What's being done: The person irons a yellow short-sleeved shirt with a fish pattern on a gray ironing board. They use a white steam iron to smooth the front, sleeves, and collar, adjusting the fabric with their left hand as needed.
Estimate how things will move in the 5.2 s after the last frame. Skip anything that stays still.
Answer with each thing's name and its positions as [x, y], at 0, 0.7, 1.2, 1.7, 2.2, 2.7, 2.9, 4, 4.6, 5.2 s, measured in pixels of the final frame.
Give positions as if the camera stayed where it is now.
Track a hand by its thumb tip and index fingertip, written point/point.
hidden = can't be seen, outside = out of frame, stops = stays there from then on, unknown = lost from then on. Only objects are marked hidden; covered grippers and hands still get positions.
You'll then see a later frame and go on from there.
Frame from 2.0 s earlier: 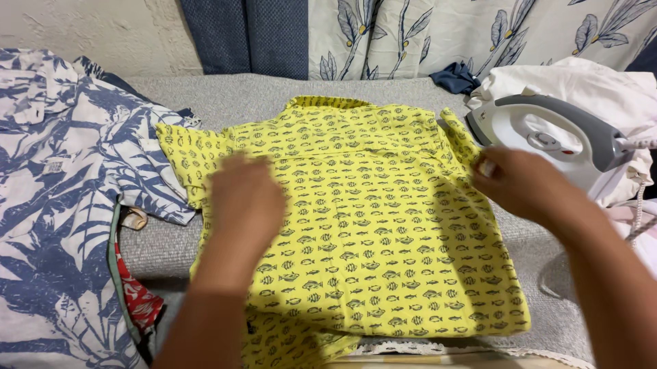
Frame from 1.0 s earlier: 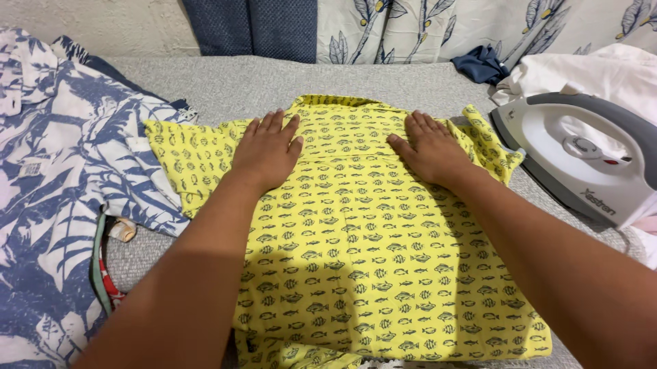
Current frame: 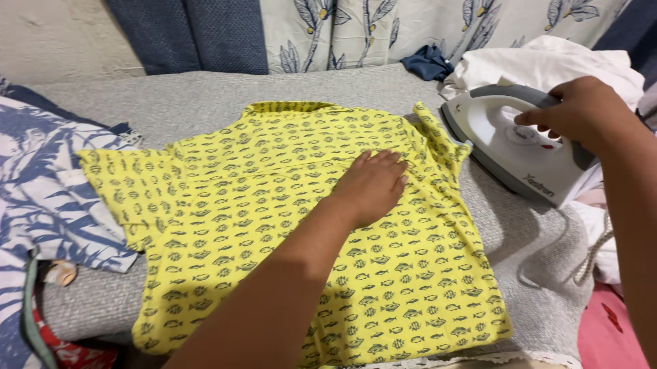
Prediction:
white and gray steam iron: [521, 141] [481, 203] [456, 208] [405, 164] [408, 190] [389, 156] [387, 157] [382, 162] [383, 177] [386, 181]
left hand: [402, 178]/[404, 163] [368, 117]/[367, 102] [379, 99]/[378, 103] [348, 120]/[354, 109] [337, 169]/[327, 142] [333, 169]/[320, 142] [333, 169]/[315, 141] [323, 165]/[300, 140] [312, 166]/[285, 139] [288, 162]/[253, 140]
right hand: [522, 125]/[545, 120] [480, 181]/[506, 184] [451, 192]/[476, 182] [405, 134]/[431, 121] [411, 170]/[437, 154] [396, 131]/[412, 112] [393, 131]/[409, 111] [386, 139]/[405, 119] [387, 150]/[406, 133] [394, 156]/[411, 137]

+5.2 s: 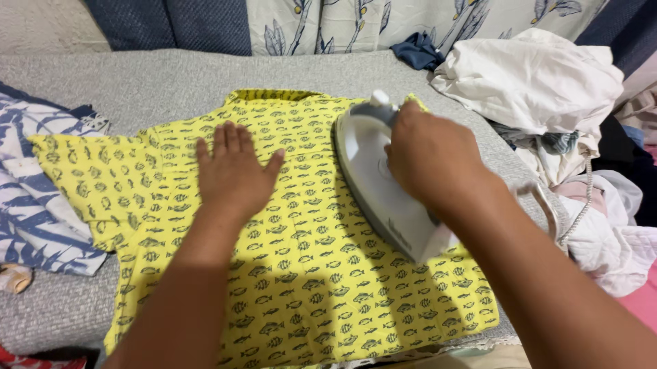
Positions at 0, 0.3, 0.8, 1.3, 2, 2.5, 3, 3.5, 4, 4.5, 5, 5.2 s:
white and gray steam iron: [390, 176] [391, 180] [381, 154] [382, 192] [339, 146] [334, 148] [272, 148] [261, 182] [242, 153] [328, 239] [370, 181] [370, 175]
left hand: [280, 151]/[241, 124] [264, 147]/[230, 121] [259, 148]/[226, 120] [255, 149]/[228, 120] [232, 145]/[220, 120] [155, 130]/[147, 128] [136, 123]/[136, 127] [149, 127]/[146, 131] [135, 125]/[141, 117] [140, 122]/[152, 117] [263, 155]/[238, 127] [258, 148]/[233, 123]
right hand: [396, 149]/[414, 128] [392, 152]/[415, 134] [382, 126]/[400, 102] [382, 172]/[401, 150] [340, 123]/[344, 96] [337, 136]/[333, 105] [276, 127]/[265, 97] [264, 153]/[248, 116] [241, 122]/[236, 95] [334, 214]/[334, 184] [378, 163]/[389, 133] [376, 157]/[389, 129]

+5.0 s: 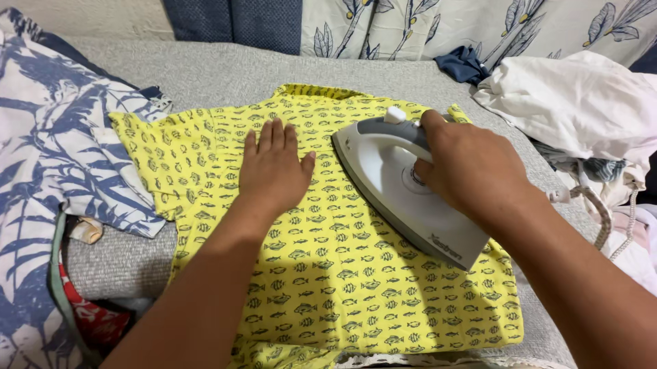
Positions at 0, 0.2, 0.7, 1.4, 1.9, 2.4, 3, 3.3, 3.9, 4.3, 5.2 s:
white and gray steam iron: [413, 187] [413, 181] [445, 210] [428, 169] [430, 174] [432, 174] [424, 163] [425, 159] [431, 191] [424, 159] [423, 157]
right hand: [423, 170]/[437, 143] [421, 165]/[436, 140] [448, 184]/[477, 164] [425, 146]/[447, 124] [428, 152]/[450, 130] [428, 151]/[451, 129] [423, 142]/[445, 120] [420, 139]/[442, 115] [431, 170]/[454, 147] [419, 139]/[442, 115] [421, 137]/[440, 115]

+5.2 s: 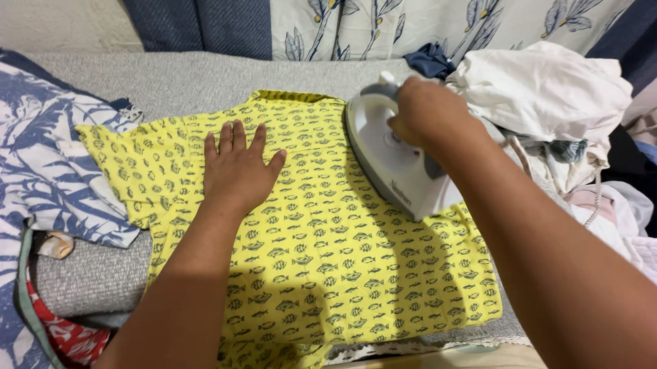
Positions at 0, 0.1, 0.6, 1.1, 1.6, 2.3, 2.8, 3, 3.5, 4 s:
white and gray steam iron: [397, 146] [406, 161] [432, 194] [402, 144] [415, 177] [366, 137] [432, 196] [418, 167] [409, 170] [403, 172]
left hand: [281, 153]/[260, 125] [282, 153]/[261, 124] [281, 152]/[258, 124] [284, 155]/[261, 127] [311, 178]/[305, 149] [285, 130]/[276, 110] [310, 139]/[290, 114] [311, 147]/[309, 125] [319, 169]/[311, 139] [317, 169]/[301, 138]
right hand: [393, 126]/[410, 104] [401, 141]/[418, 119] [423, 168]/[446, 147] [395, 120]/[415, 97] [402, 160]/[420, 138] [362, 120]/[371, 97] [426, 170]/[456, 146] [407, 142]/[437, 114] [399, 146]/[424, 123] [397, 149]/[422, 123]

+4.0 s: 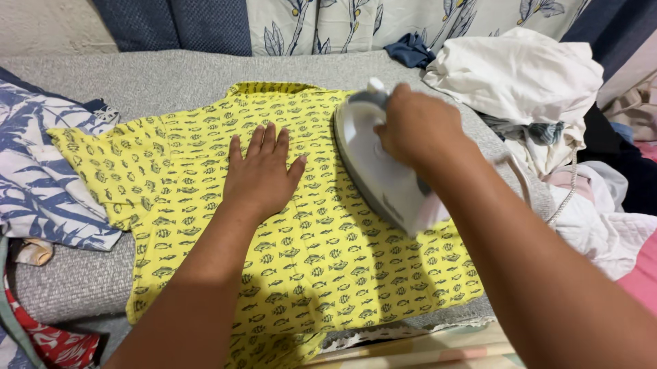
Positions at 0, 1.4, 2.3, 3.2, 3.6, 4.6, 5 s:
white and gray steam iron: [386, 157] [380, 127] [403, 176] [405, 188] [404, 189] [339, 156] [306, 161]
left hand: [301, 159]/[284, 130] [295, 158]/[273, 131] [296, 158]/[272, 130] [250, 164]/[219, 138] [231, 164]/[226, 145] [187, 167]/[161, 153] [164, 154]/[162, 160]
right hand: [378, 134]/[401, 107] [370, 107]/[389, 91] [391, 129]/[426, 123] [389, 150]/[423, 147] [381, 150]/[417, 132] [306, 141]/[321, 116] [273, 147]/[286, 118]

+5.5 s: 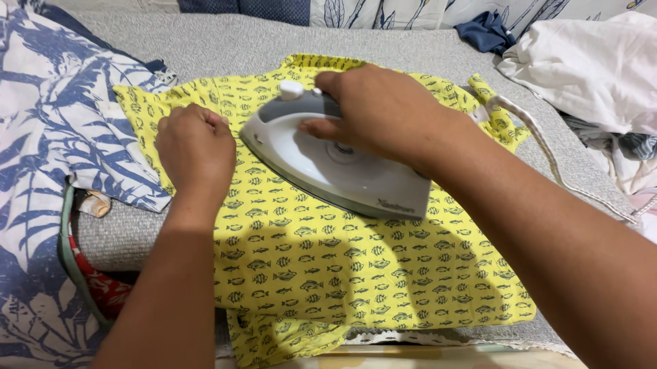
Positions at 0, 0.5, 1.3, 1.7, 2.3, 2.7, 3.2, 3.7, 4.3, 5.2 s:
white and gray steam iron: [341, 154] [465, 184] [469, 161] [446, 109] [509, 236] [588, 197] [622, 167] [565, 133] [575, 129] [575, 129]
yellow fish-patterned shirt: [337, 210] [337, 210] [337, 210] [337, 210] [337, 210] [337, 210] [392, 173] [343, 188] [348, 184] [351, 187]
left hand: [217, 121]/[217, 128] [230, 124]/[237, 121] [343, 149]/[330, 134] [346, 151]/[330, 139] [340, 141]/[330, 133] [402, 81]/[410, 57] [425, 80]/[423, 71] [342, 85]/[328, 64] [423, 166]/[447, 158] [368, 105]/[357, 77]
right hand: [308, 130]/[329, 104] [441, 143]/[488, 124] [460, 115]/[502, 122] [429, 65]/[460, 65] [488, 194]/[525, 186] [603, 148]/[632, 157] [623, 124]/outside [557, 97]/[606, 104] [463, 151]/[462, 125] [454, 109]/[446, 86]

